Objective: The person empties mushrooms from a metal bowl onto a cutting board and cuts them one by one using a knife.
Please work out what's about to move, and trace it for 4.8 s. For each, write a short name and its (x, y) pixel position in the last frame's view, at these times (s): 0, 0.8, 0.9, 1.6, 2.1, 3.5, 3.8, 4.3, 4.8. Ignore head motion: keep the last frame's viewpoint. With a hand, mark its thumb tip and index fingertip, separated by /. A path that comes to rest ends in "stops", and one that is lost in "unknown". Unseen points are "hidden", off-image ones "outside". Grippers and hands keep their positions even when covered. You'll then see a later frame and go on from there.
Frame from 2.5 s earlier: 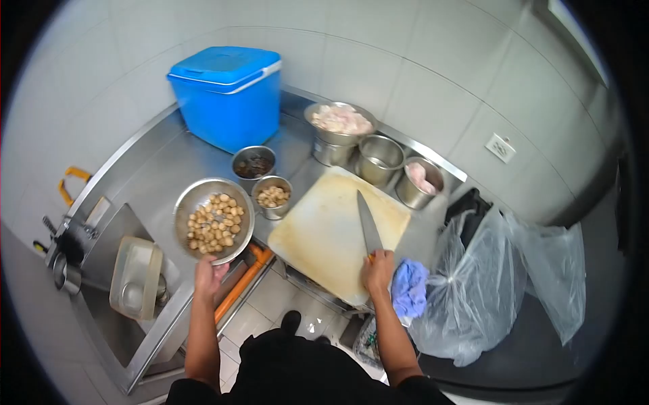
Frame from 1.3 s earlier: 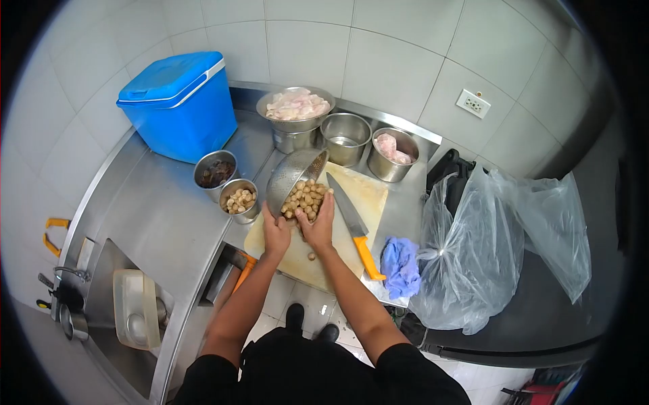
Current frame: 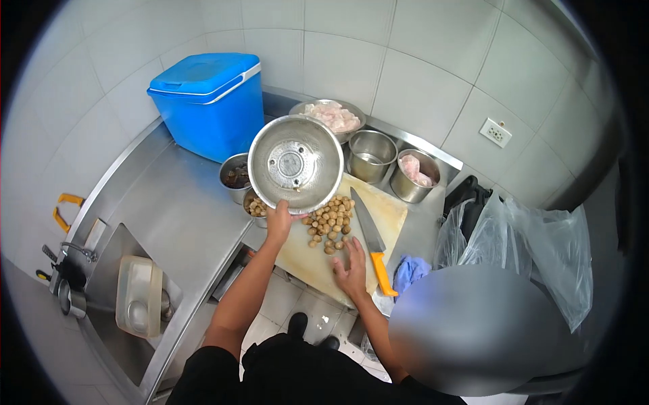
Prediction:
perforated metal bowl: (295, 164) (201, 248) (199, 248) (178, 229) stops
knife with yellow handle: (373, 241) (373, 241) (373, 241) (366, 236) (372, 236) (361, 330) (359, 330) (357, 328) (363, 330)
small brown mushroom: (333, 270) (333, 270) (333, 270) (333, 270) (333, 270) (353, 272) (354, 270) (355, 268) (365, 265)
left hand: (285, 200)/(286, 192) (191, 282)/(200, 278) (189, 281)/(198, 276) (158, 246)/(171, 258) (279, 280)/(279, 275) (350, 274)/(355, 270) (351, 274)/(355, 270) (351, 273)/(354, 269) (346, 269)/(350, 263)
right hand: (332, 260)/(348, 241) (211, 299)/(207, 291) (207, 296)/(204, 290) (355, 249)/(357, 245) (376, 272)/(384, 257) (361, 344)/(366, 344) (357, 347)/(363, 346) (356, 344)/(361, 344) (363, 343)/(369, 344)

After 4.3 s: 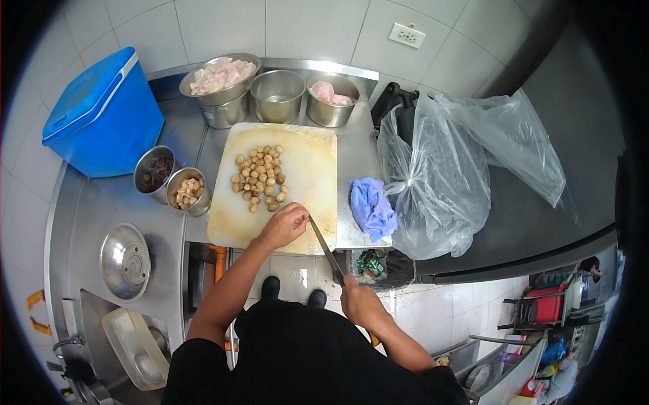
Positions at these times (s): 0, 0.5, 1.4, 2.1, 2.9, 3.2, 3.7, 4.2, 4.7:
small brown mushroom: (305, 218) (319, 215) stops
small brown mushroom: hidden hidden (302, 207) (297, 221) (297, 220) (307, 213) stops
small brown mushroom: hidden hidden hidden hidden hidden (286, 186) (296, 204) (293, 216) (291, 218)
left hand: (305, 222)/(306, 216) (298, 219)/(299, 212) (304, 214)/(304, 206) (296, 222)/(296, 217) (297, 221)/(295, 218) (283, 192)/(289, 188) (296, 209)/(296, 204) (295, 219)/(294, 215) (292, 220)/(291, 217)

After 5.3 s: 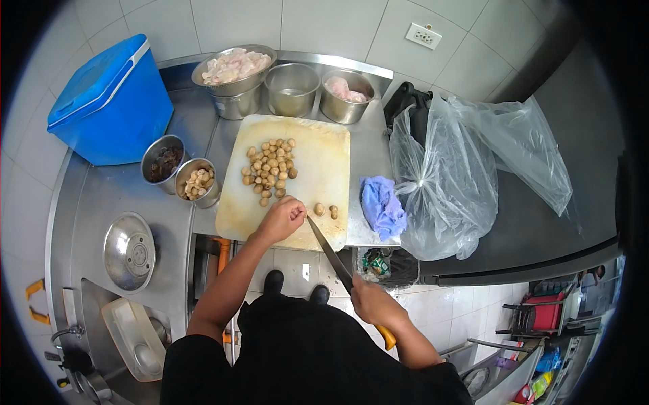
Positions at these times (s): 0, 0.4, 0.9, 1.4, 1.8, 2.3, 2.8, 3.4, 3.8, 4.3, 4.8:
knife with yellow handle: (345, 277) (337, 277) (348, 267) (345, 265) (341, 271) (343, 280) (338, 276) (338, 272) (336, 271) (332, 264) (343, 265)
left hand: (303, 214)/(302, 212) (273, 198)/(276, 190) (283, 209)/(286, 198) (295, 229)/(294, 221) (302, 227)/(303, 220) (301, 227)/(302, 222) (301, 226)/(302, 222) (262, 208)/(262, 202) (202, 238)/(201, 232) (229, 256)/(228, 252) (285, 204)/(286, 194)
right hand: (352, 294)/(358, 289) (348, 294)/(351, 287) (351, 280)/(348, 272) (351, 286)/(350, 277) (348, 288)/(354, 283) (350, 296)/(356, 290) (346, 289)/(350, 285) (349, 287)/(354, 287) (347, 285)/(348, 288) (340, 279)/(348, 282) (348, 277)/(354, 279)

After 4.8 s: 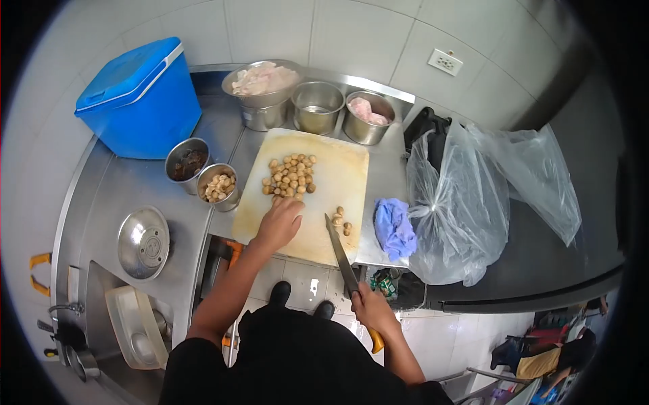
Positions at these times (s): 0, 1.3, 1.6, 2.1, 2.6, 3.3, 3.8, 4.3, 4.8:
knife with yellow handle: (350, 280) (348, 287) (347, 289) (348, 292) (344, 290) (342, 291) (352, 283) stops
left hand: (301, 216)/(303, 207) (316, 236)/(317, 230) (316, 235)/(318, 230) (315, 235)/(317, 230) (315, 233)/(316, 230) (306, 191)/(313, 188) (319, 207)/(321, 200) (317, 228)/(319, 222) (318, 227)/(319, 222)
right hand: (354, 292)/(359, 295) (352, 303)/(359, 298) (351, 306)/(358, 302) (352, 307)/(358, 302) (348, 303)/(353, 298) (349, 307)/(353, 301) (357, 297)/(362, 294) (354, 295)/(360, 291) (351, 299)/(358, 293)

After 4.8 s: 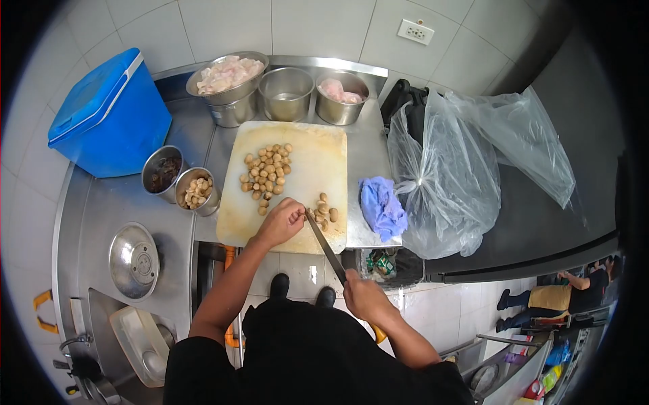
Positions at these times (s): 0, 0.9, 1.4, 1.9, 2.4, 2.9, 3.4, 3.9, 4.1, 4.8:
left hand: (303, 218)/(303, 212) (275, 191)/(282, 186) (296, 209)/(292, 204) (296, 216)/(294, 213) (295, 218)/(295, 214) (287, 214)/(287, 211) (265, 215)/(267, 207) (297, 223)/(297, 213) (290, 222)/(289, 213) (292, 220)/(293, 217)

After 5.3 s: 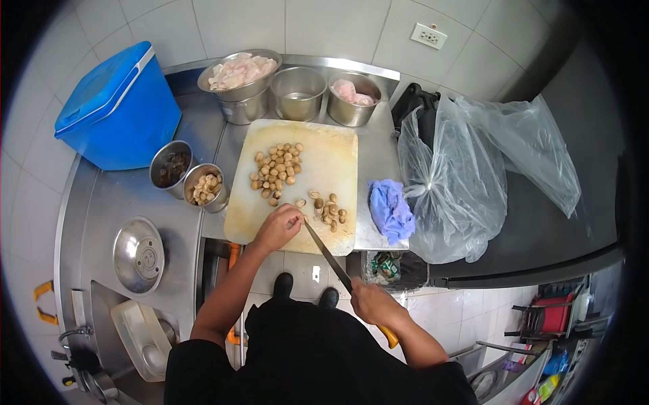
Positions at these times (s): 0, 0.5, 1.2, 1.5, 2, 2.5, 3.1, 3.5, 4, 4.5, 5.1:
knife with yellow handle: (346, 280) (330, 280) (338, 271) (340, 277) (340, 282) (331, 285) (338, 270) (336, 276) (340, 279) (330, 278) (338, 273)
small dark brown mushroom: hidden hidden (285, 197) (285, 197) (285, 197) (285, 196) (293, 217) (294, 218) (294, 218) hidden hidden
left hand: (301, 221)/(301, 218) (278, 207)/(275, 198) (294, 223)/(295, 217) (294, 222)/(294, 217) (293, 221)/(294, 217) (286, 202)/(288, 196) (293, 222)/(292, 216) (292, 222)/(293, 217) (290, 219)/(292, 213) (290, 183)/(295, 179) (289, 219)/(287, 211)
right hand: (353, 295)/(359, 290) (343, 298)/(349, 292) (347, 288)/(353, 283) (348, 292)/(354, 287) (348, 297)/(355, 293) (343, 301)/(348, 297) (345, 285)/(352, 283) (344, 289)/(349, 286) (348, 292)/(355, 287) (341, 293)/(348, 293) (345, 286)/(351, 283)

